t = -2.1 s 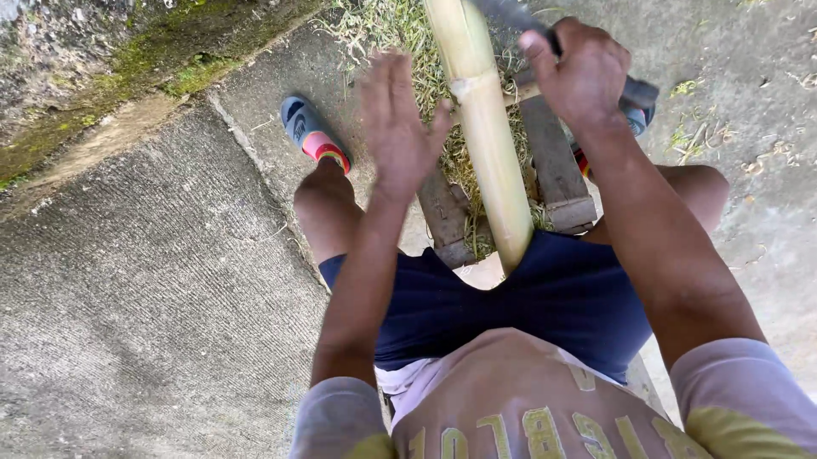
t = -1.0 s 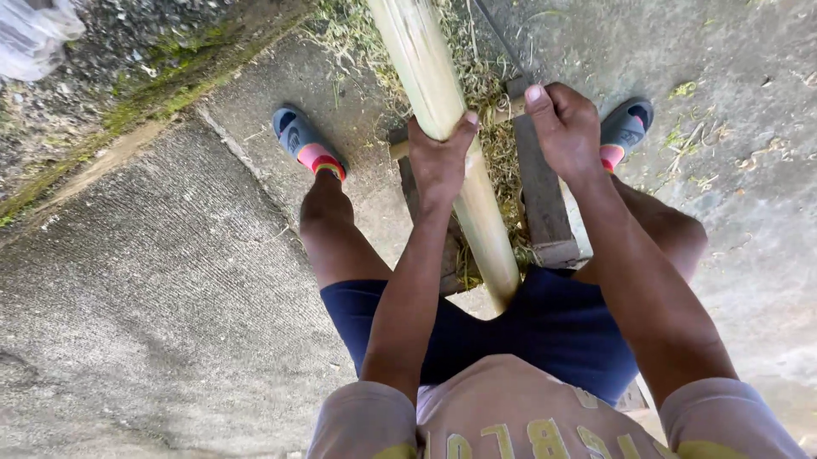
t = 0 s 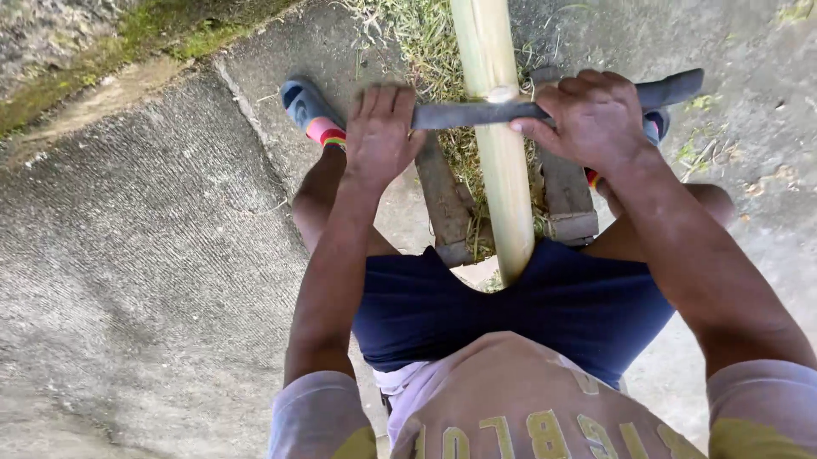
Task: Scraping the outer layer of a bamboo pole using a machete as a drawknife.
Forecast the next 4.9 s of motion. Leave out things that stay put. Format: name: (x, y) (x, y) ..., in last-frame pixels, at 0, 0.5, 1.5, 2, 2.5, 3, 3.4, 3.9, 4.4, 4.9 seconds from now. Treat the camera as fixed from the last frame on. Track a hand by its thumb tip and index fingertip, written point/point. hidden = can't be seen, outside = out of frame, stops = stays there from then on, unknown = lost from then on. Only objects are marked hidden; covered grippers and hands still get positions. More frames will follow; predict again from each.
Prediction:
machete with black handle: (523, 111) (531, 144) (520, 97) (520, 107) (526, 120) (524, 129) (539, 164) (544, 146) (544, 98) (543, 93)
left hand: (425, 125)/(409, 89) (434, 156)/(421, 150) (428, 118)/(410, 125) (426, 121)/(413, 116) (426, 124)/(415, 131) (437, 130)/(419, 142) (450, 172)/(438, 178) (454, 164)/(444, 166) (449, 128)/(438, 147) (446, 121)/(432, 134)
right hand: (514, 123)/(552, 103) (591, 111)/(617, 122) (586, 84)/(597, 92) (593, 88)/(603, 96) (589, 91)/(598, 100) (592, 101)/(604, 112) (595, 126)/(612, 137) (608, 104)/(616, 107) (619, 66)/(620, 70) (624, 74)/(617, 77)

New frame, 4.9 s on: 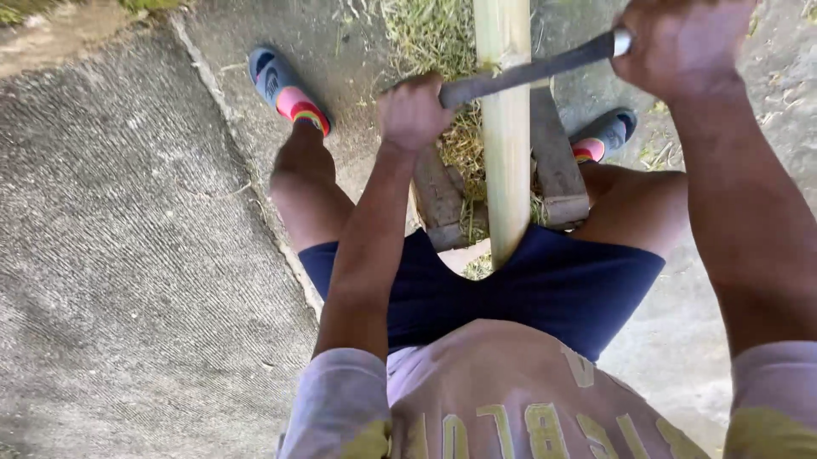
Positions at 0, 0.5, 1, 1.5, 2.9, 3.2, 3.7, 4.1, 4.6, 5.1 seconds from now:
machete with black handle: (557, 64) (550, 93) (550, 96) (547, 65) (554, 83) (552, 104) (537, 35) (532, 58) (539, 51) (547, 33)
left hand: (449, 89)/(433, 103) (454, 92)/(437, 112) (468, 98)/(437, 112) (458, 87)/(432, 96) (457, 95)/(443, 102) (456, 90)/(438, 101) (427, 66)/(420, 78) (439, 78)/(418, 90) (445, 79)/(425, 87) (446, 71)/(434, 81)
right hand: (642, 47)/(635, 49) (637, 62)/(641, 67) (633, 71)/(634, 71) (639, 50)/(635, 53) (644, 54)/(653, 59) (636, 61)/(643, 60) (627, 21)/(630, 20) (639, 47)/(640, 49) (632, 41)/(632, 42) (639, 16)/(637, 12)

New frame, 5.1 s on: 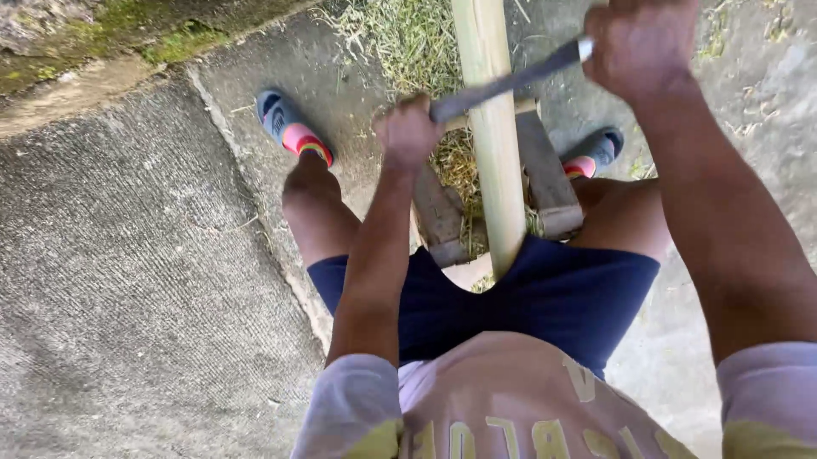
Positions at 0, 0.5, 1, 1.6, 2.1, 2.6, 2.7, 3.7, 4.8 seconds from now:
machete with black handle: (529, 74) (535, 93) (540, 144) (529, 127) (533, 156) (528, 149) (521, 106) (534, 177) (544, 193)
left hand: (440, 110)/(429, 118) (457, 124)/(439, 145) (456, 164)/(441, 180) (440, 130)/(432, 129) (447, 161)/(439, 161) (471, 159)/(449, 148) (470, 125)/(443, 117) (494, 189)/(465, 184) (485, 215)/(467, 207)
right hand: (608, 57)/(606, 54) (606, 41)/(617, 44) (615, 93)/(616, 102) (602, 119)/(600, 120) (599, 146)/(599, 159) (528, 152)/(524, 142) (521, 116)/(528, 117) (517, 183)/(541, 182) (523, 203)/(544, 196)

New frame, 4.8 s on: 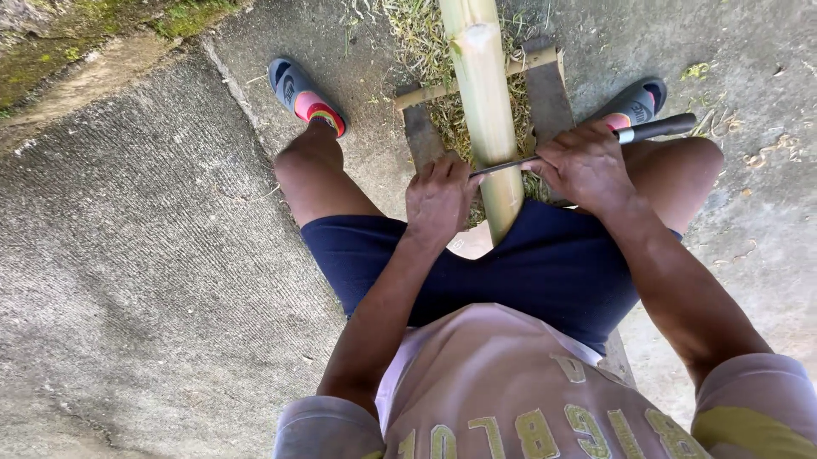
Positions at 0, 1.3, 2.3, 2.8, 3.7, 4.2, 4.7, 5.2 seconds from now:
machete with black handle: (546, 157) (552, 116) (557, 99) (540, 59) (549, 85) (543, 86) (551, 118) (555, 67)
left hand: (481, 182)/(461, 175) (468, 112)/(459, 125) (467, 94)/(458, 106) (456, 77)/(442, 81) (462, 84)/(449, 93) (461, 87)/(449, 109) (471, 112)/(455, 126) (464, 83)/(455, 88)
right hand: (523, 168)/(547, 160) (583, 107)/(651, 112) (581, 69)/(661, 89) (573, 33)/(643, 56) (580, 57)/(643, 75) (585, 64)/(647, 87) (582, 96)/(647, 113) (580, 55)/(653, 66)

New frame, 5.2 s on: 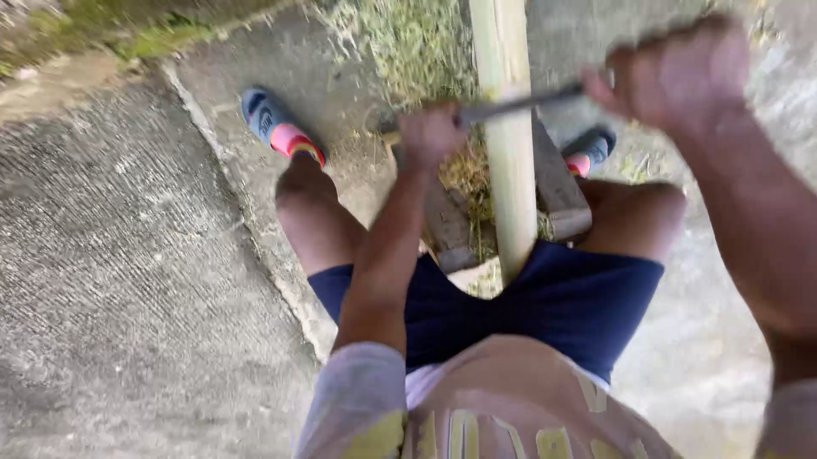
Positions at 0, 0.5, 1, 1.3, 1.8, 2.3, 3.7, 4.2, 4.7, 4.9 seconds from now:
machete with black handle: (554, 97) (538, 79) (528, 198) (526, 178) (544, 127) (544, 126) (534, 126) (535, 97) (533, 110) (533, 104)
left hand: (463, 113)/(454, 117) (450, 92)/(439, 90) (453, 204)/(442, 197) (446, 184)/(439, 184) (456, 133)/(445, 139) (461, 129)/(442, 133) (448, 111)/(442, 107) (559, 227)/(550, 219) (575, 222)/(551, 214) (573, 216)/(550, 212)
right hand: (588, 82)/(648, 94) (592, 57)/(629, 69) (540, 215)/(562, 177) (510, 194)/(536, 176) (514, 152)/(547, 133) (517, 139)/(551, 127) (511, 126)/(548, 124) (530, 94)/(551, 108) (536, 104)/(553, 114) (538, 93)/(551, 96)

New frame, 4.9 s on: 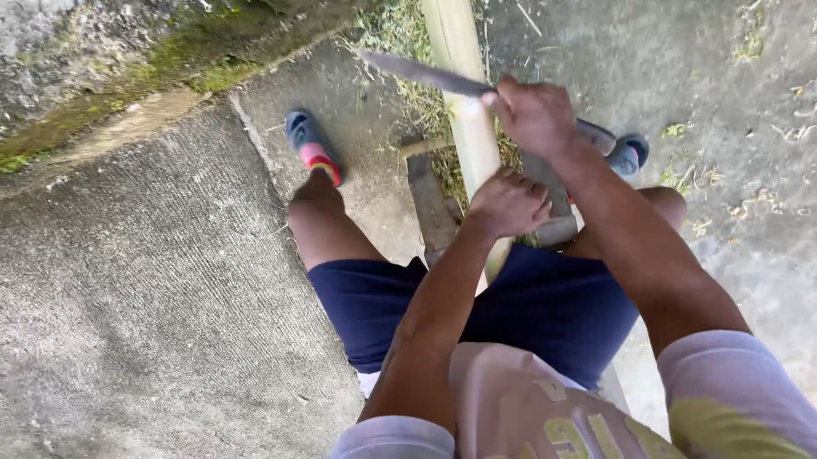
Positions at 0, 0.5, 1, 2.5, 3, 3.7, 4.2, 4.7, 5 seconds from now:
machete with black handle: (490, 93) (490, 91) (493, 88) (486, 80) (480, 91) (496, 91) (507, 61) (522, 74) (495, 88)
right hand: (492, 83)/(509, 85) (493, 69)/(511, 81) (498, 72)/(515, 81) (496, 72)/(511, 80) (482, 82)/(502, 91) (497, 76)/(517, 84) (508, 78)/(524, 83) (512, 77)/(527, 86) (506, 79)/(524, 89)

